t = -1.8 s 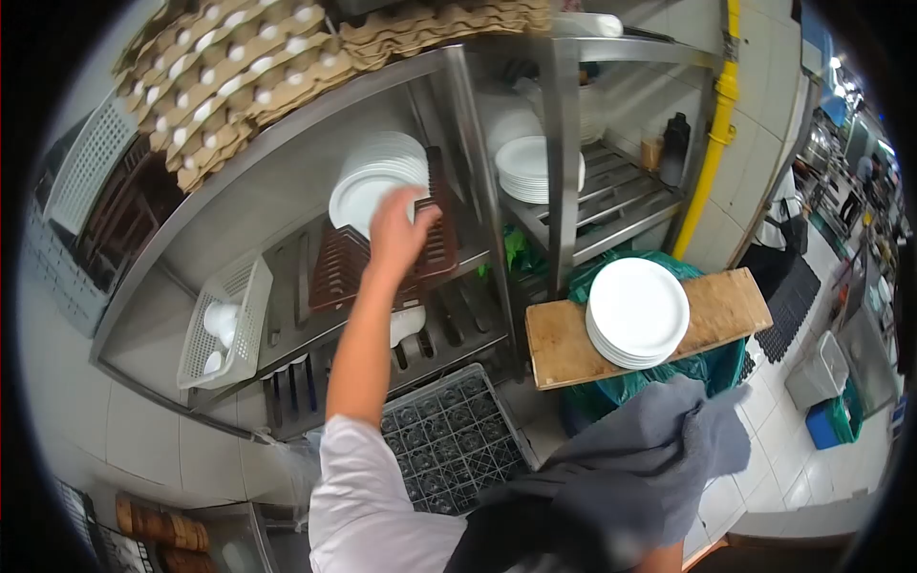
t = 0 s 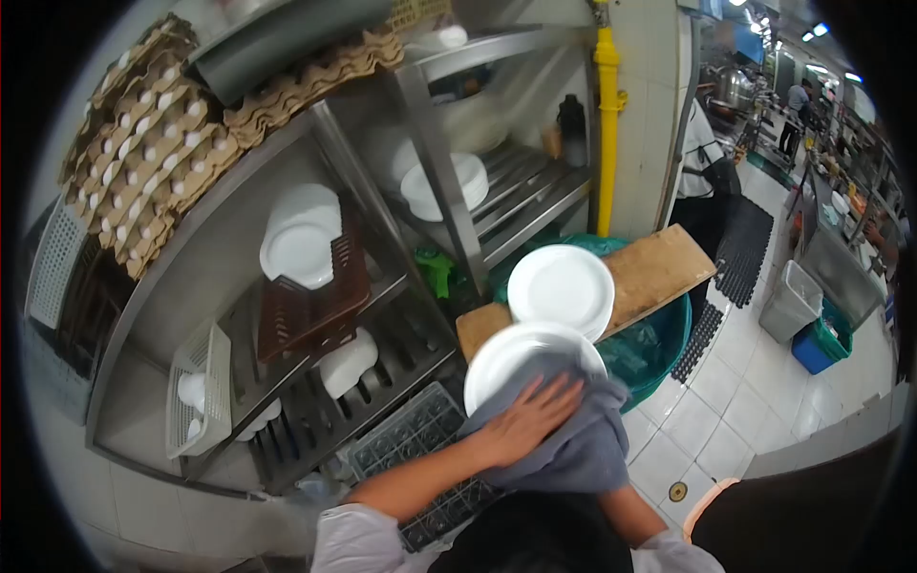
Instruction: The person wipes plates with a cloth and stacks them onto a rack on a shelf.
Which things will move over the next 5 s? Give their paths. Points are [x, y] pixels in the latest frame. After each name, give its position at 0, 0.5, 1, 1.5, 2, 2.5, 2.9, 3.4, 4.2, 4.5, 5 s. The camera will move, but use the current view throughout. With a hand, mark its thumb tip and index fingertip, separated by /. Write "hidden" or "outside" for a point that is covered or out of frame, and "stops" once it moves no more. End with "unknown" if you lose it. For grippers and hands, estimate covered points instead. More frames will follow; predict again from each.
grey cloth: [573, 437] [562, 415] [560, 427] [560, 445] [553, 411] [577, 419] [551, 444] [501, 386] [460, 361] [563, 396] [566, 429]
white plate: [530, 372] [552, 419] [549, 366] [535, 372] [549, 295] [559, 285] stops
white plate: [298, 255] [298, 255] [298, 255] [298, 255] [298, 255] [298, 255] [300, 256] [344, 319] [539, 395] [561, 404] [546, 359]
left hand: [549, 410]/[575, 378] [539, 400]/[562, 366] [521, 395]/[510, 376] [494, 391]/[505, 379] [511, 296]/[503, 306] [340, 250]/[329, 247] [286, 225]/[283, 211] [286, 320]/[279, 319] [524, 370]/[510, 324] [515, 430]/[557, 390] [507, 387]/[505, 366]
right hand: [553, 432]/[568, 400] [590, 435]/[589, 408] [565, 406]/[577, 390] [575, 396]/[584, 374] [558, 413]/[569, 404] [567, 409]/[588, 376] [524, 440]/[559, 404] [480, 431]/[494, 399] [566, 422]/[587, 397] [581, 456]/[599, 419] [576, 397]/[581, 381]

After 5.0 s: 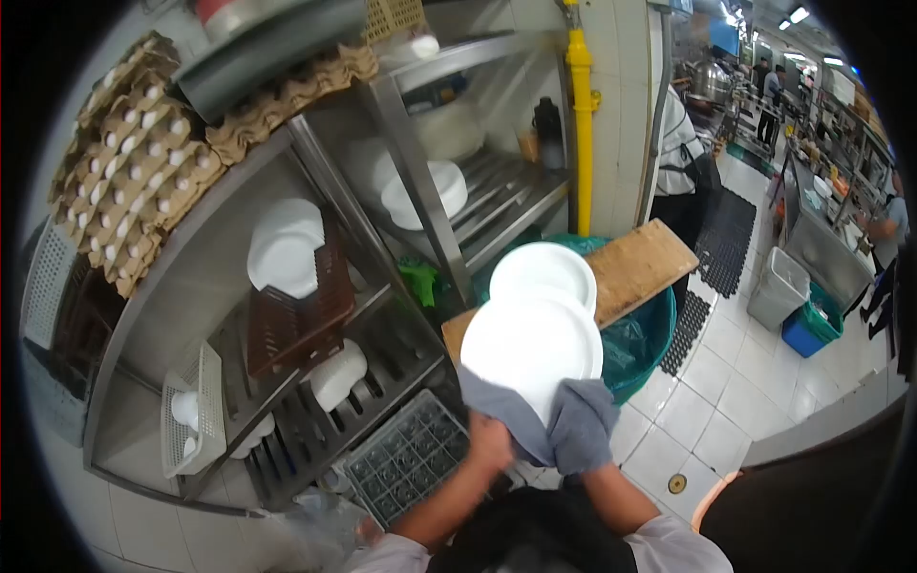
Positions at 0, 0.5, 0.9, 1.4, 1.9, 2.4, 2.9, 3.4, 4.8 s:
grey cloth: [556, 427] [575, 409] [576, 411] [540, 401] [574, 408] [541, 442] [517, 422] [578, 437] [583, 405]
white plate: [530, 358] [499, 397] [530, 355] [536, 292] [535, 279] stops
white plate: [282, 264] [282, 264] [282, 264] [282, 264] [282, 264] [284, 260] [414, 369] [559, 344] [506, 386]
left hand: [494, 389]/[491, 368] [440, 401]/[453, 382] [489, 396]/[495, 384] [489, 302]/[488, 310] [358, 302]/[354, 279] [265, 236]/[263, 228] [331, 357]/[323, 356] [422, 426]/[430, 405] [464, 382]/[477, 370]
right hand: [563, 394]/[567, 379] [537, 387]/[549, 365] [574, 373]/[584, 353] [528, 410]/[537, 388] [554, 397]/[568, 374] [520, 435]/[536, 393] [470, 430]/[479, 404] [605, 379]/[613, 376] [569, 397]/[579, 388]

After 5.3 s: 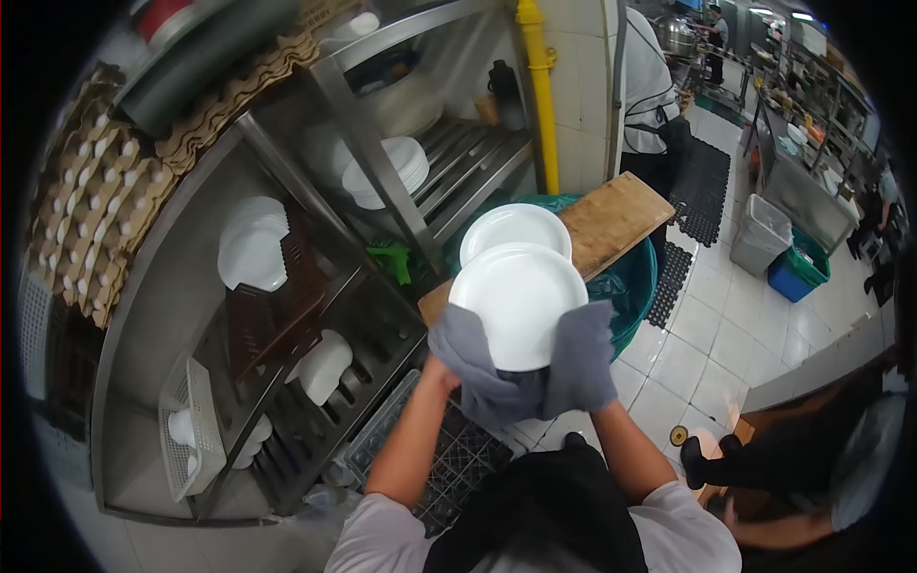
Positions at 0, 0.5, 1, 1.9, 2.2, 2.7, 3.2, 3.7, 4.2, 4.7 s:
grey cloth: [537, 380] [547, 373] [555, 385] [492, 374] [525, 383] [642, 380] [585, 383] [593, 386] [545, 373] [545, 375]
white plate: [517, 305] [519, 243] stops
white plate: [252, 259] [252, 259] [252, 259] [269, 287] [425, 333] [585, 305] [529, 326] [555, 341] [546, 320] [466, 349]
left hand: [457, 315]/[470, 313] [460, 278]/[460, 269] [266, 239]/[253, 230] [208, 288]/[204, 278] [362, 339]/[369, 323] [441, 306]/[426, 262] [578, 331]/[570, 273] [520, 353]/[538, 304] [497, 320]/[494, 310] [466, 316]/[469, 279]
right hand: [563, 331]/[566, 320] [569, 379]/[565, 349] [562, 371]/[570, 342] [466, 372]/[459, 333] [517, 363]/[526, 356] [617, 380]/[655, 331] [587, 374]/[604, 352] [612, 389]/[620, 375] [591, 349]/[599, 347] [532, 348]/[541, 335]

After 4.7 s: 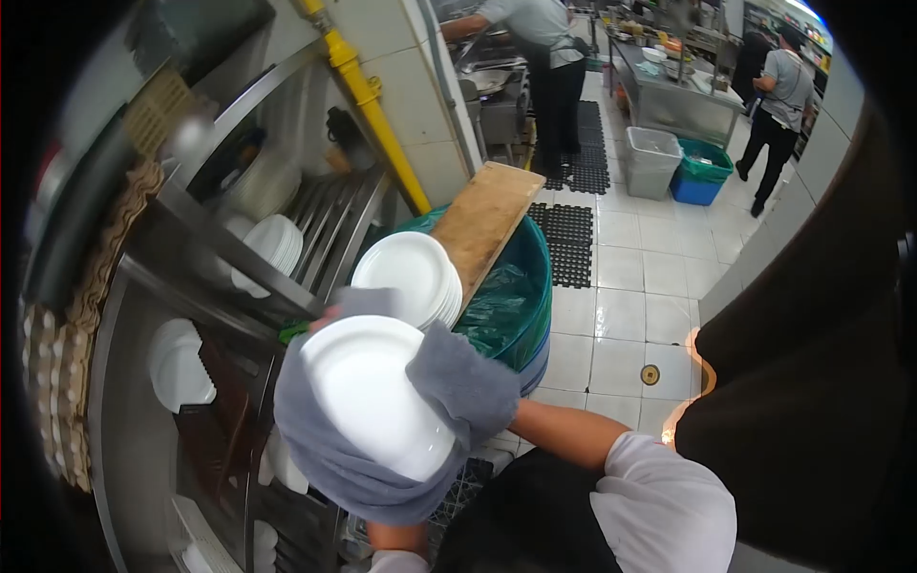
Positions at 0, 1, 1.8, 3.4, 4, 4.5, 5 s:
grey cloth: [451, 394] [443, 372] [443, 416] [514, 397] [519, 376] [436, 396] [485, 369]
white plate: [378, 397] [400, 299] [396, 268] stops
white plate: [179, 371] [179, 371] [179, 371] [402, 355] [470, 356] [467, 373] [416, 394]
left hand: [343, 376]/[339, 339] [368, 334]/[369, 325] [329, 458]/[327, 431] [412, 460]/[403, 438] [463, 366]/[469, 319] [407, 340]/[426, 298] [338, 383]/[351, 353]
right hand: [436, 372]/[440, 357] [456, 350]/[455, 340] [435, 382]/[429, 353] [506, 400]/[510, 383] [531, 387]/[529, 358] [510, 335]/[515, 324] [457, 352]/[481, 338]

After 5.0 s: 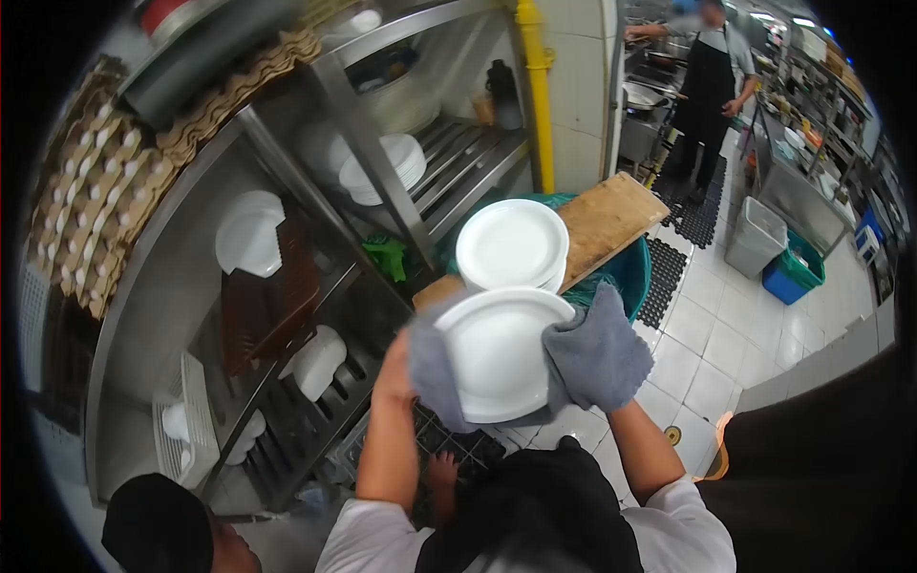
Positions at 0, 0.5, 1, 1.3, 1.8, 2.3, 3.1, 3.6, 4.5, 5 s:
grey cloth: [580, 358] [567, 367] [542, 338] [605, 338] [556, 292] [450, 325] [472, 355] [632, 381] [591, 343] [569, 379]
white plate: [502, 354] [541, 296] [505, 247] [506, 239] stops
white plate: [248, 241] [248, 241] [248, 241] [248, 241] [248, 241] [252, 245] [375, 316] [601, 288] [593, 348] [538, 309]
left hand: [434, 313]/[460, 290] [492, 315]/[498, 305] [460, 290]/[455, 285] [467, 335]/[462, 307] [425, 255]/[410, 242] [238, 223]/[231, 212] [295, 301]/[298, 298] [428, 351]/[430, 328] [563, 323]/[590, 267] [520, 356]/[504, 333]
right hand: [560, 332]/[585, 328] [580, 335]/[596, 327] [568, 361]/[563, 336] [612, 292]/[613, 267] [546, 233]/[549, 216] [433, 286]/[428, 269] [442, 335]/[458, 324] [635, 337]/[657, 335] [629, 330]/[642, 338] [595, 332]/[599, 325]

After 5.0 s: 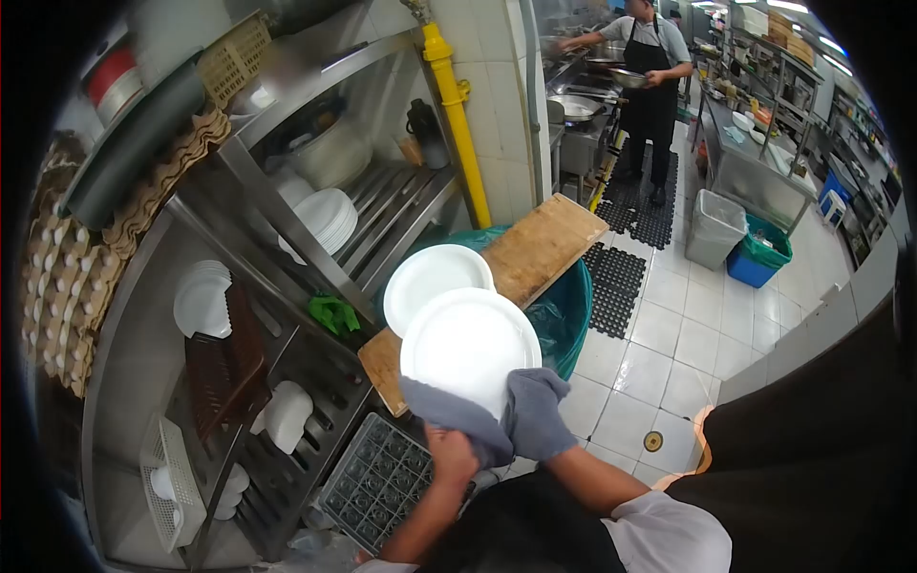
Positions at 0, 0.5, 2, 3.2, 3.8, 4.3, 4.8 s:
grey cloth: [504, 423] [512, 418] [425, 438] [542, 413] [428, 401] [504, 394] [506, 400]
white plate: [470, 355] [458, 359] [435, 287] stops
white plate: [202, 304] [202, 304] [206, 306] [477, 372] [467, 416] [439, 393] [451, 364]
left hand: [452, 406]/[436, 385] [413, 402]/[418, 389] [188, 288]/[184, 273] [329, 437]/[313, 416] [423, 397]/[450, 350] [393, 410]/[396, 388] [398, 378]/[404, 368]
right hand: [524, 375]/[530, 366] [507, 365]/[508, 359] [410, 420]/[431, 391] [521, 419]/[542, 387] [510, 402]/[524, 394] [479, 390]/[488, 373] [495, 344]/[503, 336]

